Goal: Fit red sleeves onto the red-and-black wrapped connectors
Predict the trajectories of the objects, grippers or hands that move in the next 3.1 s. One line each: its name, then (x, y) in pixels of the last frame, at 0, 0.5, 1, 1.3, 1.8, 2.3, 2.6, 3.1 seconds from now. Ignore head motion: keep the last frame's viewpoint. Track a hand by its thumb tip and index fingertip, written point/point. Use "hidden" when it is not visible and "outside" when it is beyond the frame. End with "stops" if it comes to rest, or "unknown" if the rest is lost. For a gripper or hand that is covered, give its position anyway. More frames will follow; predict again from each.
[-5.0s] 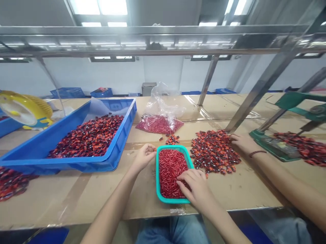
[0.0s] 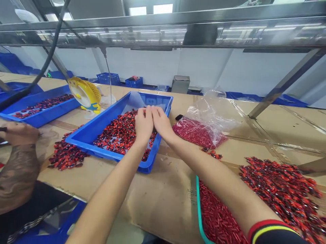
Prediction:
handful of red-and-black connectors: (149, 117) (171, 156) (173, 177) (176, 180) (166, 180) stops
left hand: (149, 106)/(151, 111) (172, 145)/(170, 143) (167, 165)/(164, 160) (167, 172)/(169, 166) (155, 188)/(158, 179) (123, 120)/(120, 119) (118, 122)/(115, 121) (123, 128)/(120, 126)
right hand: (149, 109)/(148, 110) (168, 147)/(168, 143) (164, 165)/(163, 160) (166, 168)/(164, 164) (169, 144)/(169, 143) (134, 120)/(136, 117) (127, 121)/(129, 117) (128, 133)/(128, 131)

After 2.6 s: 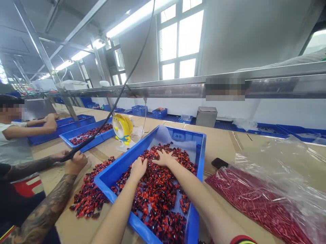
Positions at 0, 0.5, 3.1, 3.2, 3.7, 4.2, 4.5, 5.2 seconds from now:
handful of red-and-black connectors: hidden hidden (161, 201) (163, 197) (222, 189) outside outside outside
left hand: (148, 160)/(145, 157) (152, 168)/(149, 163) unknown
right hand: (157, 159)/(159, 154) (158, 178)/(158, 174) (156, 184)/(158, 179) (159, 178)/(162, 173) (225, 188)/(223, 179) (223, 243)/(220, 232) outside outside

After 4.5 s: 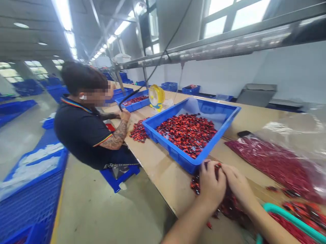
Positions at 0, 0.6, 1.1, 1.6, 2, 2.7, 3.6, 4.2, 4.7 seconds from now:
handful of red-and-black connectors: (220, 178) (220, 184) (213, 182) (211, 190) (213, 191) (220, 185) stops
red-and-black connector: hidden hidden hidden hidden hidden hidden (208, 216) outside outside
left hand: (217, 169)/(218, 164) (222, 184)/(228, 175) (198, 186)/(191, 174) (200, 187)/(197, 179) (200, 187)/(196, 178) (207, 222)/(215, 221) (213, 223)/(211, 221) outside outside
right hand: (217, 163)/(215, 163) (221, 176)/(215, 168) (209, 157)/(208, 151) (198, 168)/(197, 160) (201, 176)/(199, 168) outside outside unknown

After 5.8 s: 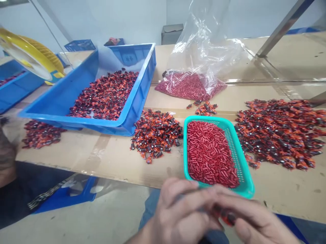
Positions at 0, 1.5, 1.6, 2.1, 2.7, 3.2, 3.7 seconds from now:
red-and-black connector: hidden hidden hidden hidden hidden (169, 178) (179, 199)
left hand: (207, 213)/(211, 213) (196, 208)/(179, 219) (197, 208)/(181, 225) outside (149, 164)/(150, 162) (163, 179)/(164, 174) (185, 207)/(181, 192)

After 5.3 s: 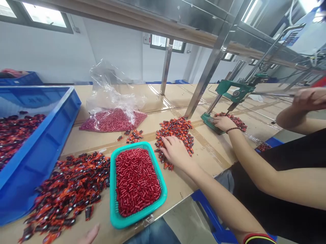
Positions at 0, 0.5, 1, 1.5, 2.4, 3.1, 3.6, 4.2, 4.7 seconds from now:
red-and-black connector: hidden hidden hidden hidden (90, 242) (125, 238) (149, 235) hidden hidden
heap of sleeved connectors: (176, 140) (179, 137) (188, 142) stops
right hand: (160, 149)/(159, 141) (162, 148)/(161, 142) (169, 165)/(162, 157) (165, 170)/(158, 166) (140, 187)/(139, 189) outside (152, 220)/(144, 206) (149, 181)/(146, 176) (143, 186)/(144, 189)

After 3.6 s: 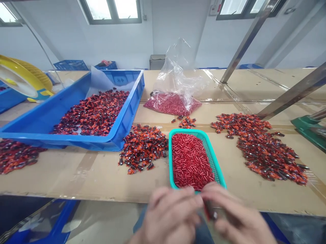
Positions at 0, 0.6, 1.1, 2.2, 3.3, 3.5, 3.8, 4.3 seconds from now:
red-and-black connector: hidden hidden (165, 176) (183, 203) (185, 204) (187, 205) (183, 206) (176, 203)
left hand: (180, 198)/(189, 196) (160, 153)/(164, 157) (165, 178)/(168, 174) (172, 195)/(173, 194) (163, 193)/(159, 186) (173, 195)/(170, 190) (165, 184)/(165, 180) (190, 214)/(179, 195)
right hand: (214, 200)/(204, 184) (205, 165)/(199, 160) (193, 167)/(193, 169) (187, 202)/(187, 203) (192, 198)/(190, 202) (188, 206)/(190, 204) (187, 208)/(190, 206) (195, 178)/(189, 175)

